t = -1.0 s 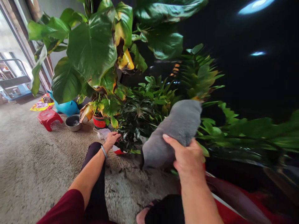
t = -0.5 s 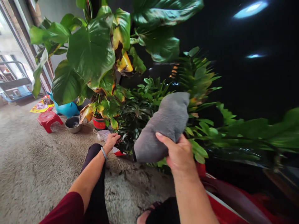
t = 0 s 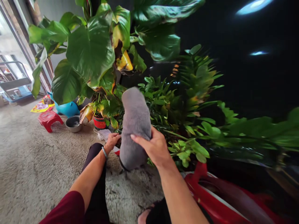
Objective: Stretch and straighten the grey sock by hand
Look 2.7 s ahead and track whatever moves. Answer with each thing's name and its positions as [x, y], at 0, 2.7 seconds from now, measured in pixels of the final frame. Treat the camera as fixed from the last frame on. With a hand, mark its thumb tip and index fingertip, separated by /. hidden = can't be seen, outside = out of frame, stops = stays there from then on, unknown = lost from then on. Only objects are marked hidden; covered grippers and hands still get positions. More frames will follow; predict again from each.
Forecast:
grey sock: [135, 128] [134, 140]
right hand: [131, 138]/[132, 130] [131, 140]/[133, 137]

